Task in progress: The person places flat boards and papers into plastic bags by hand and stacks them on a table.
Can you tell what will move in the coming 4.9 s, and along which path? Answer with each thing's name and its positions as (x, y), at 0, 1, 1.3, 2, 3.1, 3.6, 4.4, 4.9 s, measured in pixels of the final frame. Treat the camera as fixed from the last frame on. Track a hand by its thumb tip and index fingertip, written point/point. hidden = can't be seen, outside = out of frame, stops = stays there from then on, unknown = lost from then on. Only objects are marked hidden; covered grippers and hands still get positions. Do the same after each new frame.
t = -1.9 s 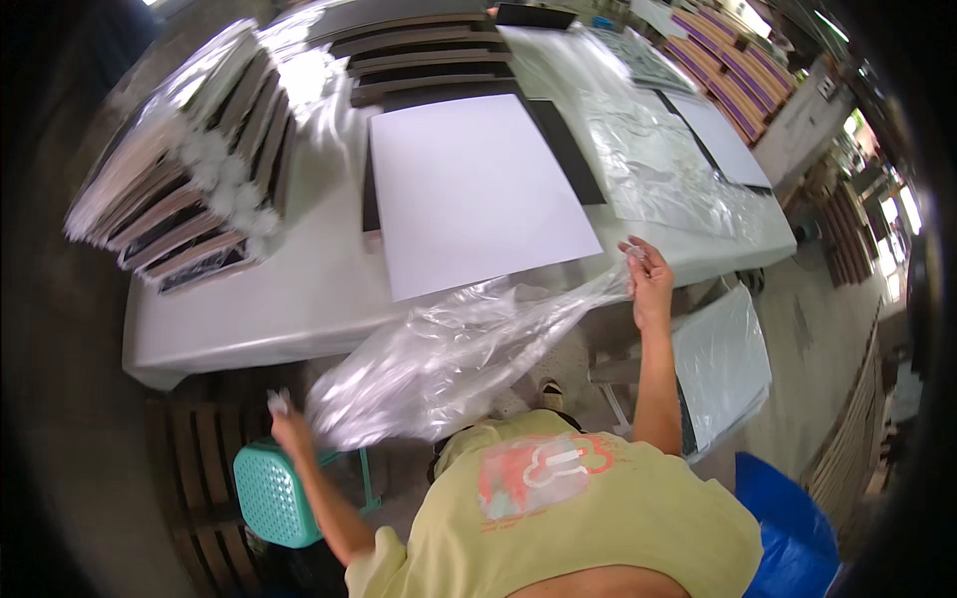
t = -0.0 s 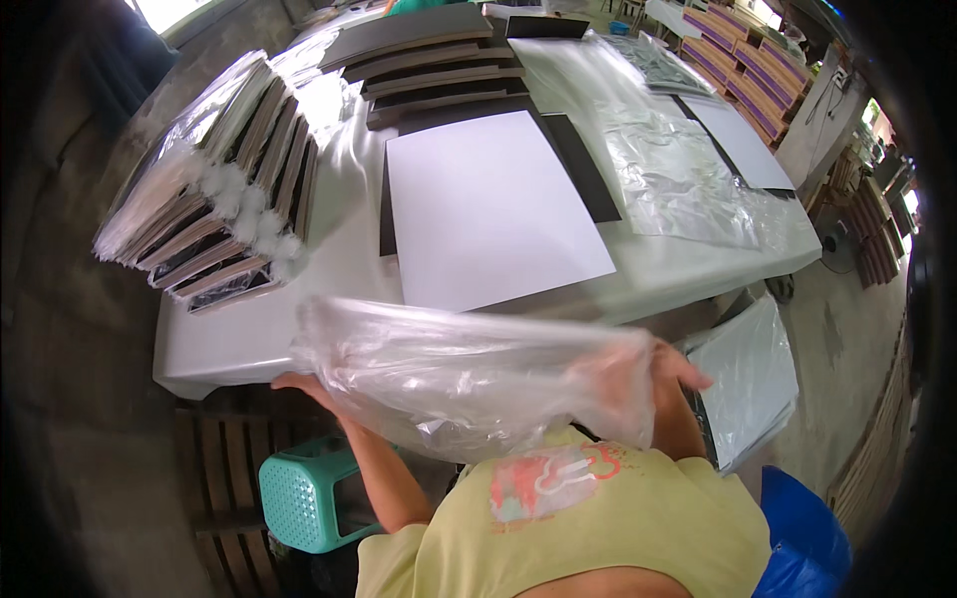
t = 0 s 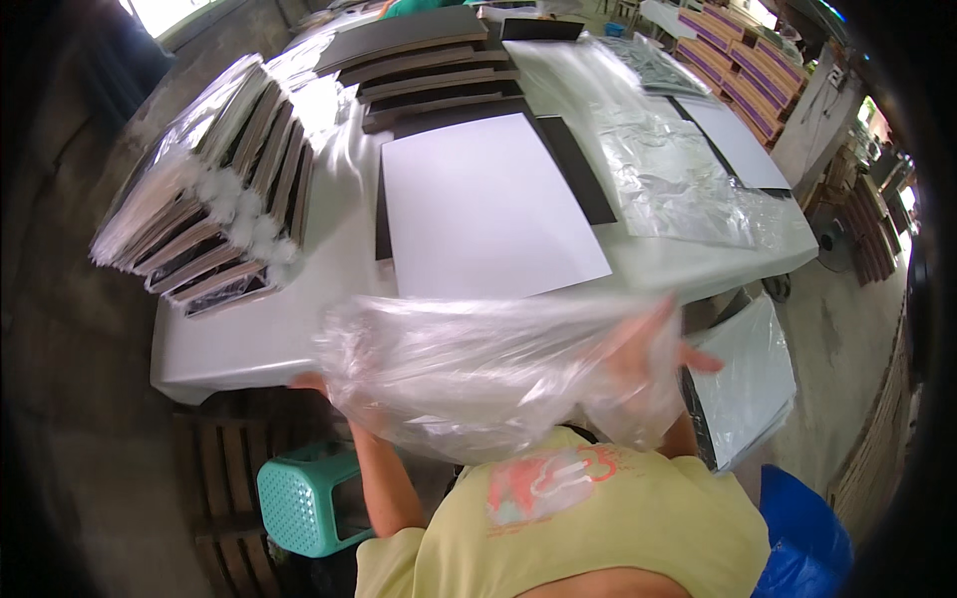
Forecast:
white and black board: (486, 206) (486, 206) (486, 206) (491, 215) (504, 284) (489, 309) (499, 305) (523, 291)
clear plastic bag: (493, 374) (511, 352) (508, 378) (503, 311) (533, 390) (542, 409) (509, 394) (499, 360)
bunch of clear plastic bags: hidden (336, 426) (350, 421) (373, 412) (399, 443) (414, 458) (407, 418) (387, 334)
left hand: (338, 361)/(353, 329) (399, 376)/(424, 354) (346, 391)/(369, 367) (400, 329)/(387, 303) (425, 427)/(415, 392) (437, 441)/(432, 432) (391, 341)/(382, 337) (365, 327)/(384, 300)
right hand: (682, 363)/(646, 340) (700, 343)/(673, 307) (660, 390)/(628, 363) (603, 264)/(609, 255) (613, 355)/(616, 345) (627, 347)/(633, 337) (612, 356)/(611, 346) (631, 326)/(634, 309)

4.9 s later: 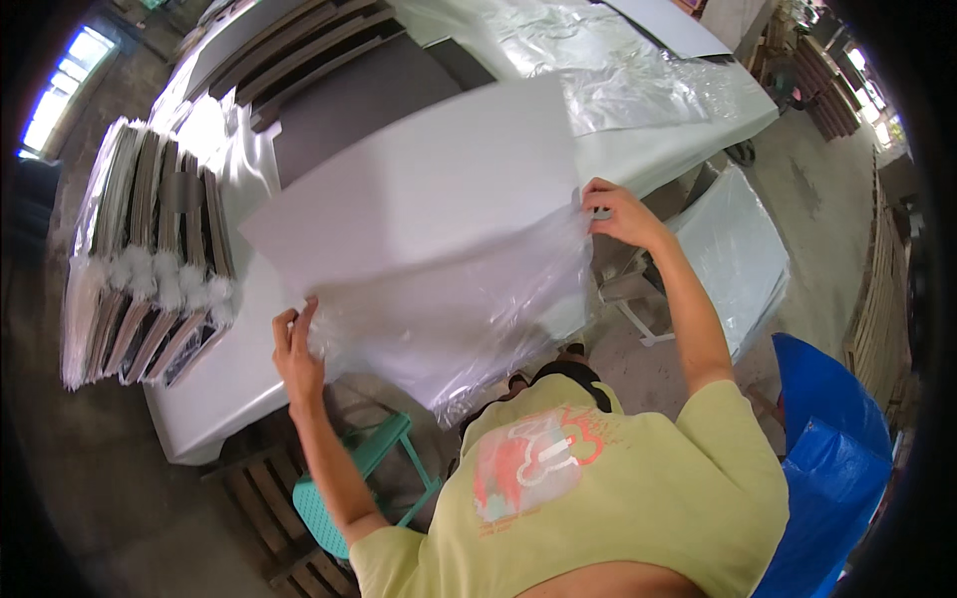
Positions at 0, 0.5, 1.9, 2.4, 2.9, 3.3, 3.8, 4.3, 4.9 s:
white and black board: (449, 247) (538, 245) (835, 206) (725, 261) stops
clear plastic bag: (456, 321) (534, 258) (828, 206) (722, 263) stops
bunch of clear plastic bags: (329, 341) (370, 370) (796, 157) (697, 179) (607, 248) (600, 261) (489, 304) (440, 325) (428, 323)
left hand: (306, 342)/(312, 309) (340, 338)/(359, 325) (792, 94)/(801, 105) (653, 237)/(649, 237) (608, 301)/(596, 303) (579, 198)/(566, 171) (439, 270)/(454, 268) (423, 285)/(397, 256) (406, 273)/(407, 276)
right hand: (589, 241)/(587, 222) (695, 227)/(698, 216) (886, 309)/(889, 312) (721, 365)/(721, 363) (689, 356)/(688, 347) (597, 248)/(596, 220) (463, 254)/(464, 244) (442, 251)/(449, 249) (436, 261)/(437, 238)

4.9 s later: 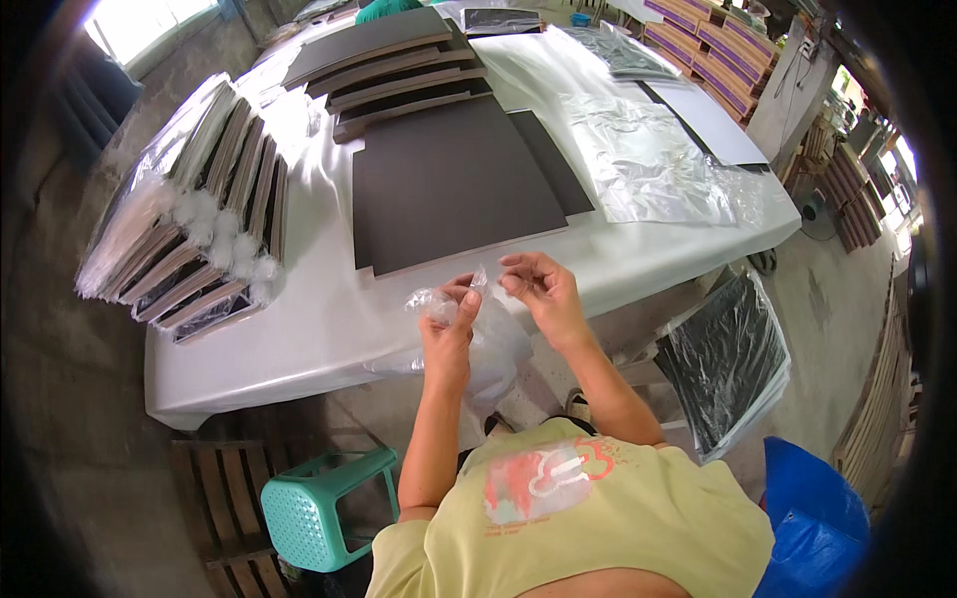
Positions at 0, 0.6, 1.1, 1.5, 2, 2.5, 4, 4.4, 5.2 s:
bunch of clear plastic bags: (481, 341) (469, 338) (336, 318) (413, 374) (384, 359) hidden (392, 347) (384, 333) (381, 384)
white and black board: (456, 187) (456, 187) (456, 187) (456, 187) (456, 187) (456, 187) (460, 187) (457, 190) (474, 255)
clear plastic bag: hidden hidden (449, 352) (599, 313) (589, 345) (432, 351) (485, 288) (485, 290) (497, 356)
left hand: (477, 293)/(473, 298) (468, 301)/(449, 309) (328, 314)/(340, 308) (437, 362)/(455, 337) (371, 356)/(379, 329) (343, 337)/(298, 310) (376, 307)/(377, 289) (385, 301)/(383, 290) (397, 377)/(385, 367)
right hand: (502, 290)/(506, 273) (484, 298)/(491, 294) (546, 391)/(511, 362) (672, 282)/(638, 257) (710, 251)/(691, 215) (584, 344)/(563, 327) (585, 237)/(587, 220) (585, 237)/(589, 237) (603, 313)/(600, 302)

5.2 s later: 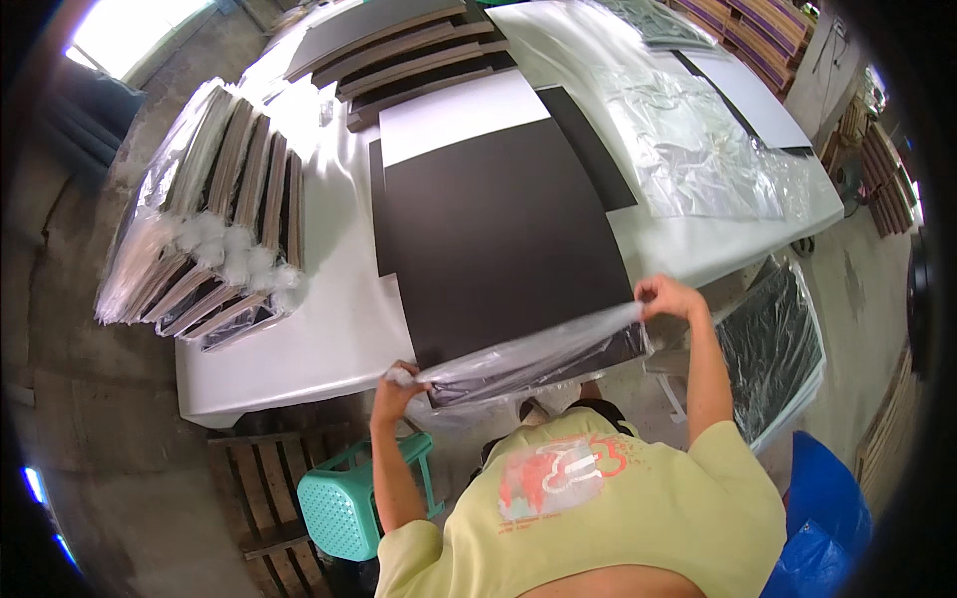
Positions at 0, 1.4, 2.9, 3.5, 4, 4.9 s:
bunch of clear plastic bags: (411, 392) (399, 385) (823, 337) (893, 361) (830, 325) (881, 337)
white and black board: (505, 254) (531, 223) (862, 336) (855, 329) (835, 359) (842, 367)
clear plastic bag: (531, 363) (547, 354) (807, 371) (811, 370) (810, 371) (823, 374)
left hand: (428, 384)/(415, 373) (379, 366)/(386, 349) (847, 288)/(847, 269) (900, 344)/(904, 345) (843, 259)/(848, 272) (887, 312)/(893, 302)
right hand: (643, 317)/(641, 306) (714, 292)/(715, 284) (858, 442)/(864, 430) (821, 413)/(829, 404) (838, 446)/(847, 442) (838, 449)/(842, 444)

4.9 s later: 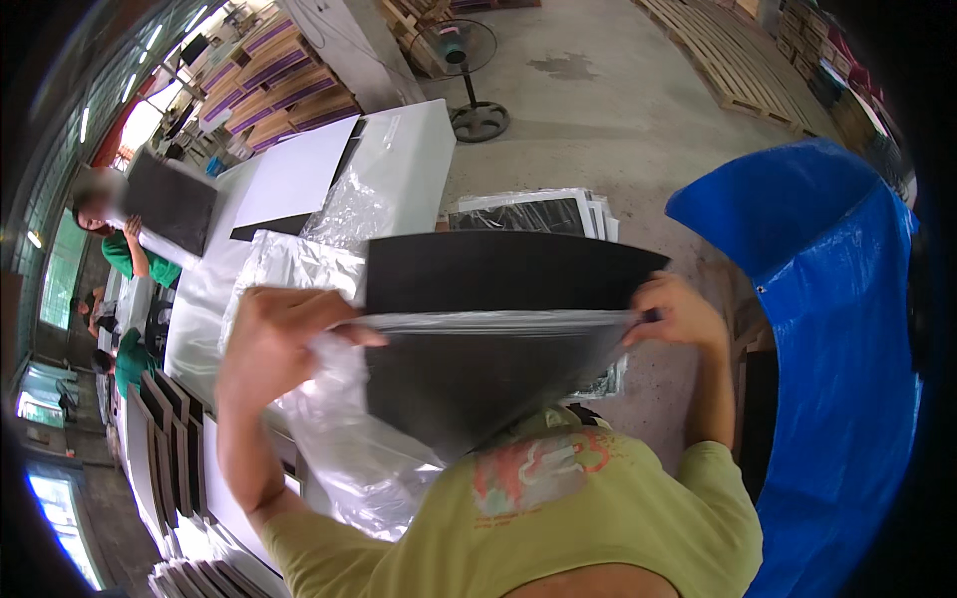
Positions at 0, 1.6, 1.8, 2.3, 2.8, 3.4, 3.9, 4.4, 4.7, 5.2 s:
bunch of clear plastic bags: (351, 441) (418, 359) (414, 430) (371, 534) (319, 564) (326, 587) (331, 570) (357, 594) outside outside
white and black board: (501, 329) (528, 294) stops
clear plastic bag: (486, 377) (529, 299) stops
left hand: (366, 338)/(347, 328) (450, 404)/(449, 405) (441, 428)/(448, 434) (340, 515)/(330, 496) (321, 566)/(317, 566) (305, 580)/(309, 576) (327, 576)/(332, 590) outside (318, 586)/(270, 575) (285, 585)/(285, 573)
right hand: (626, 352)/(631, 331) (617, 389)/(617, 384) (594, 399)/(595, 394) (344, 509)/(343, 503) (317, 567)/(310, 557) (298, 562)/(284, 569) (278, 524)/(259, 517) (298, 488)/(288, 477) (286, 555)/(294, 551) (276, 548)/(292, 554)

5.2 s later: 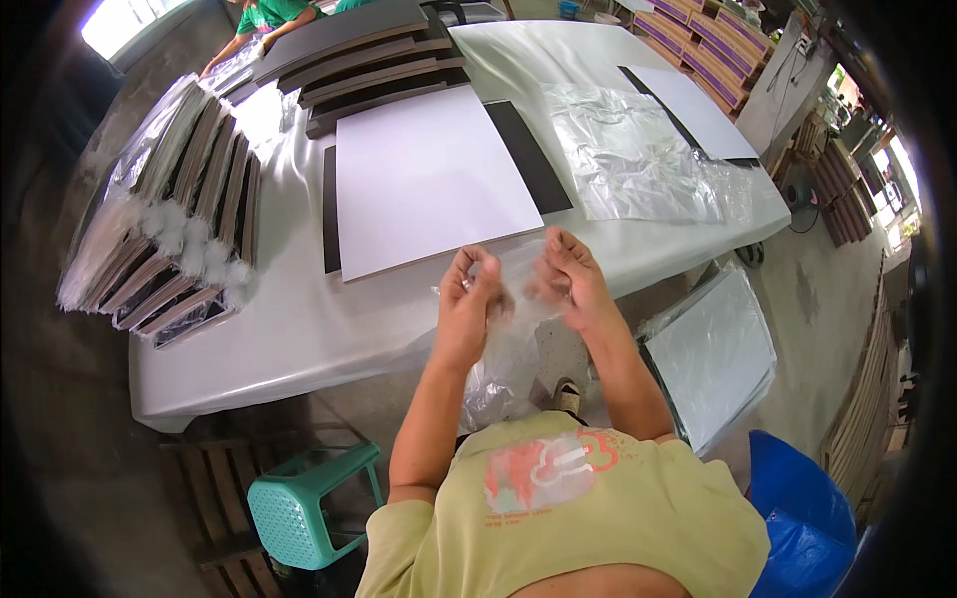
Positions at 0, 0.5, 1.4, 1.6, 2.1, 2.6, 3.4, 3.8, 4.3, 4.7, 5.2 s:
bunch of clear plastic bags: (501, 359) hidden hidden hidden (413, 422) (394, 401) (371, 402) (348, 393) (349, 396) (366, 388) (361, 434)
white and black board: (429, 179) (429, 179) (429, 179) (429, 179) (429, 179) (429, 179) (441, 239) (450, 240) (472, 279) (470, 280) (467, 309)
clear plastic bag: hidden (474, 368) (444, 391) (582, 373) (532, 338) (455, 292) (472, 328) (474, 323) (491, 367) (489, 351) (483, 386)
left hand: (495, 263)/(498, 255) (366, 452)/(405, 416) (394, 431)/(412, 398) (404, 402)/(419, 370) (386, 411)/(399, 387) (347, 296)/(335, 276) (370, 354)/(364, 354) (379, 352)/(366, 330) (381, 382)/(377, 377) (385, 354)/(379, 343) (387, 407)/(389, 393)
right hand: (563, 234)/(565, 260) (613, 255)/(601, 257) (636, 365)/(601, 356) (669, 344)/(639, 330) (629, 320)/(603, 289) (563, 241)/(565, 218) (584, 289)/(586, 274) (587, 290)/(583, 279) (590, 326)/(585, 312) (583, 307)/(584, 298) (583, 346)/(582, 337)

